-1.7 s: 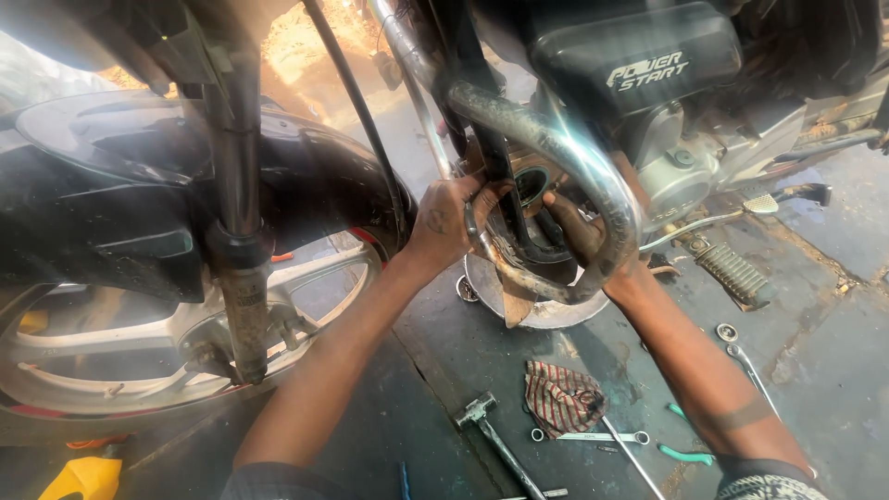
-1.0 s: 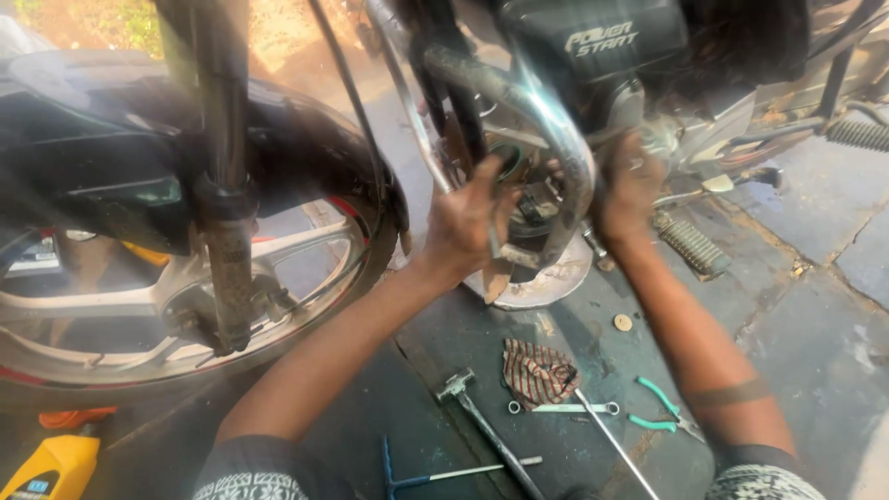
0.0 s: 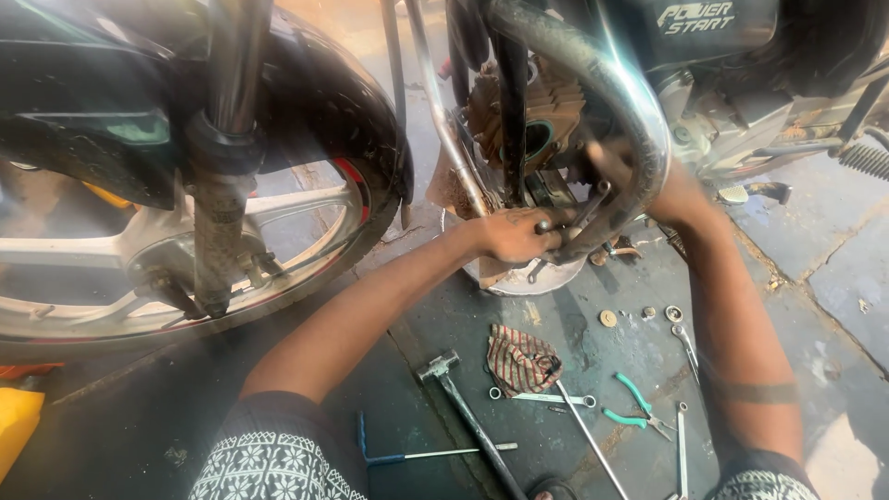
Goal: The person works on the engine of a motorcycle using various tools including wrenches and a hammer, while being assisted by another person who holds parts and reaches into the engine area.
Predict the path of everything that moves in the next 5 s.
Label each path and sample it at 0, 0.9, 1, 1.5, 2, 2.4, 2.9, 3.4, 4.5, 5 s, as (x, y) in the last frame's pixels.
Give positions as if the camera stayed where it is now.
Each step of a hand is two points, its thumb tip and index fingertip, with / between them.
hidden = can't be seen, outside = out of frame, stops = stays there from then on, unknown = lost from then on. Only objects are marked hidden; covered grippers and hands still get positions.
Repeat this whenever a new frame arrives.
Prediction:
steel socket wrench: (589, 208) hidden hidden hidden hidden hidden (644, 135) (577, 118) hidden (643, 105)
slim metal spanner: (545, 228) (550, 233) (555, 233) (560, 226) (560, 229) (551, 233) (458, 138) hidden (494, 170) (459, 156)
left hand: (564, 240)/(572, 223) (562, 243)/(555, 227) (562, 243)/(551, 236) (561, 236)/(547, 241) (558, 240)/(562, 222) (561, 209)/(570, 189) (460, 127)/(461, 99) (467, 131)/(475, 126) (534, 150)/(519, 138) (488, 171)/(466, 152)
right hand: (587, 150)/(607, 177) (497, 66)/(518, 48) (499, 67)/(518, 48) (503, 62)/(516, 37) (586, 188)/(590, 171) (663, 178)/(665, 169) (623, 124)/(630, 106) (618, 137)/(613, 134) (583, 108)/(575, 104) (586, 118)/(575, 115)

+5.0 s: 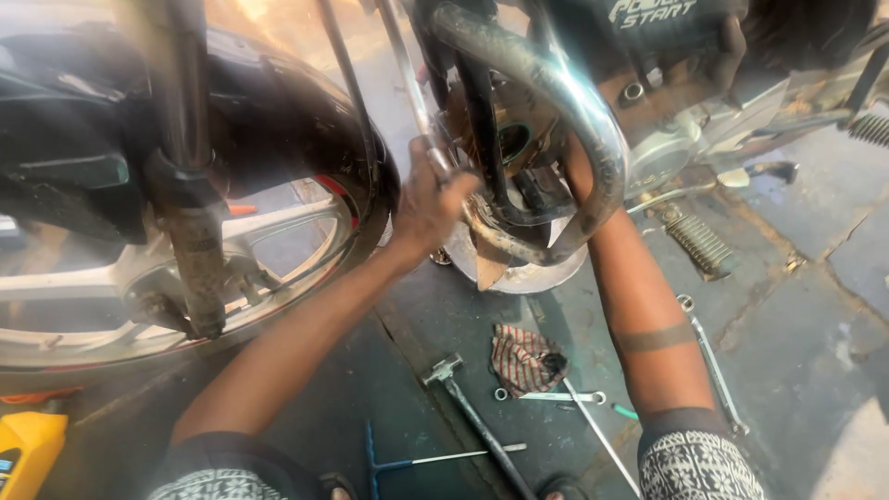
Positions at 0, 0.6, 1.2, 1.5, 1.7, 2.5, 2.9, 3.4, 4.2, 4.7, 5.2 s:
steel socket wrench: (625, 93) (613, 92) (618, 89) (581, 111) (552, 128) (610, 78) (633, 59) (634, 64) (634, 63) (632, 69) (631, 72)
slim metal spanner: (439, 161) (435, 152) (414, 113) (416, 107) (426, 98) hidden hidden hidden hidden hidden hidden
left hand: (469, 174)/(447, 156) (425, 164)/(434, 154) (438, 136)/(434, 130) (424, 133)/(431, 109) (444, 138)/(450, 106) (454, 137)/(460, 74) (432, 123)/(438, 77) (448, 94)/(445, 71) (444, 77)/(457, 73) (410, 107)/(430, 72) (407, 108)/(434, 74)
right hand: (568, 110)/(557, 108) (551, 94)/(532, 97) (562, 94)/(554, 89) (541, 95)/(522, 96) (524, 123)/(522, 104) (555, 91)/(547, 87) (579, 63)/(590, 45) (566, 80)/(583, 64) (554, 106)/(565, 90) stops

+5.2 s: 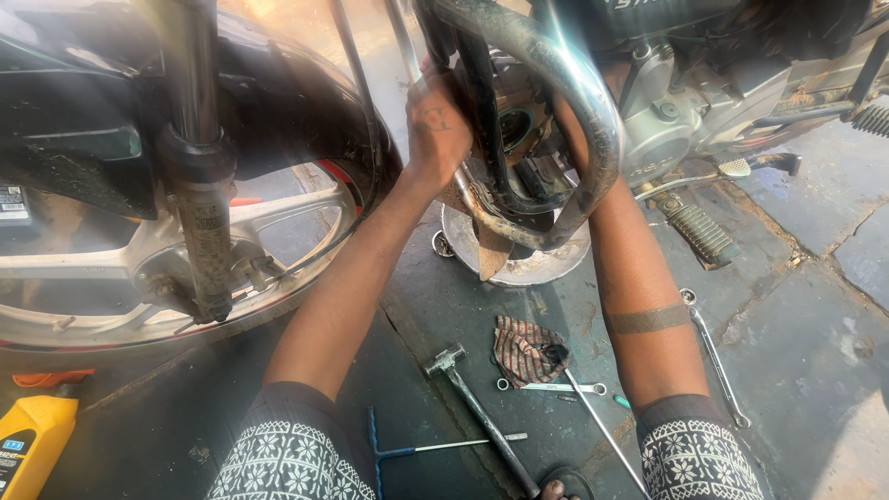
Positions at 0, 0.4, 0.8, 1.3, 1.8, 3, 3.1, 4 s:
steel socket wrench: (633, 53) (634, 51) (629, 57) (636, 56) (556, 106) (643, 44) (638, 45) hidden
left hand: (409, 86)/(436, 54) (437, 87)/(454, 49) (466, 71)/(473, 47) (434, 104)/(464, 64) (450, 98)/(461, 52) (442, 92)/(460, 62) (436, 92)/(454, 54) (439, 89)/(450, 50)
right hand: (559, 85)/(568, 70) (560, 82)/(567, 69) (560, 80)/(567, 66) (558, 81)/(562, 66) (532, 95)/(535, 74) (570, 63)/(575, 47) (569, 67)/(574, 52) (541, 72)/(537, 61)

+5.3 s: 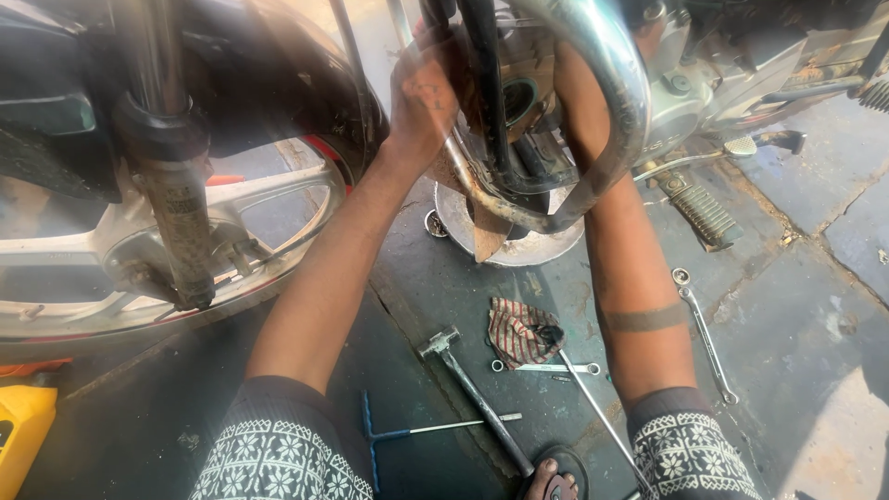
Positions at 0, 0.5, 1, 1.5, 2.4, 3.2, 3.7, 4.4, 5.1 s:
steel socket wrench: (647, 14) (574, 92) (566, 88) (551, 138) (665, 14) hidden hidden (564, 99) hidden
left hand: (432, 66)/(446, 28) (436, 59)/(452, 51) (455, 51)/(465, 26) (451, 51)/(460, 28) (441, 54)/(453, 32) (447, 66)/(467, 57) (447, 54)/(465, 37) (446, 77)/(440, 106) (448, 128)/(442, 144)
right hand: (598, 17)/(598, 0) (557, 53)/(564, 33) (532, 58)/(528, 56) (530, 102)/(520, 89) (588, 23)/(578, 32) (537, 85)/(538, 72) (524, 91)/(515, 89) (534, 83)/(512, 77) (505, 20)/outside

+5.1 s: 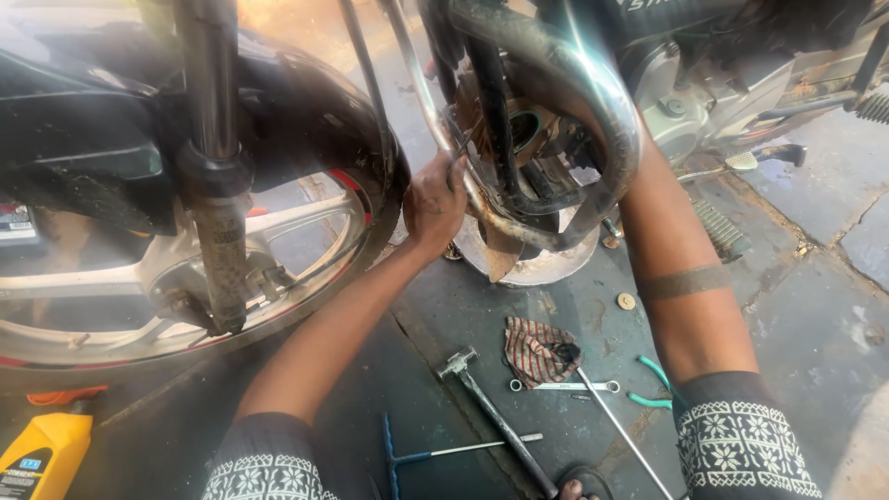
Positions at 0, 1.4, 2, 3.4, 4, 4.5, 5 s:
left hand: (460, 157)/(455, 172) (449, 156)/(452, 166) (455, 103)/(467, 75) (488, 128)/(473, 115) (472, 104)/(471, 67) (457, 76)/(476, 76) (470, 78)/(488, 72)
right hand: (510, 58)/(502, 38) (510, 75)/(514, 62) (547, 100)/(536, 95) (559, 103)/(564, 90) (581, 58)/(594, 50) (575, 52)/(589, 41) (565, 77)/(565, 50)

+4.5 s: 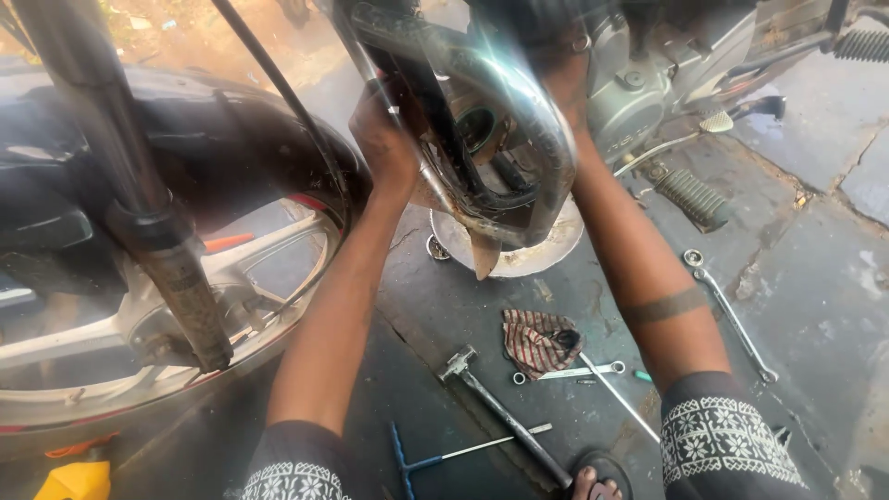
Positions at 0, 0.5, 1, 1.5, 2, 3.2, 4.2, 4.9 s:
steel socket wrench: (575, 44) (569, 52) (517, 135) (501, 147) (492, 143) (563, 36) (560, 50) hidden
left hand: (391, 84)/(412, 81) (403, 85)/(422, 75) (402, 88)/(411, 75) (408, 102)/(415, 90) (417, 106)/(402, 77) (400, 92)/(396, 69) (393, 102)/(389, 74) (397, 90)/(393, 76)
right hand: (509, 41)/(523, 27) (504, 67)/(501, 40) (491, 113)/(486, 89) (468, 128)/(465, 114) (463, 123)/(461, 111) (517, 28)/(512, 20) (505, 54)/(504, 47) (491, 81)/(488, 68)

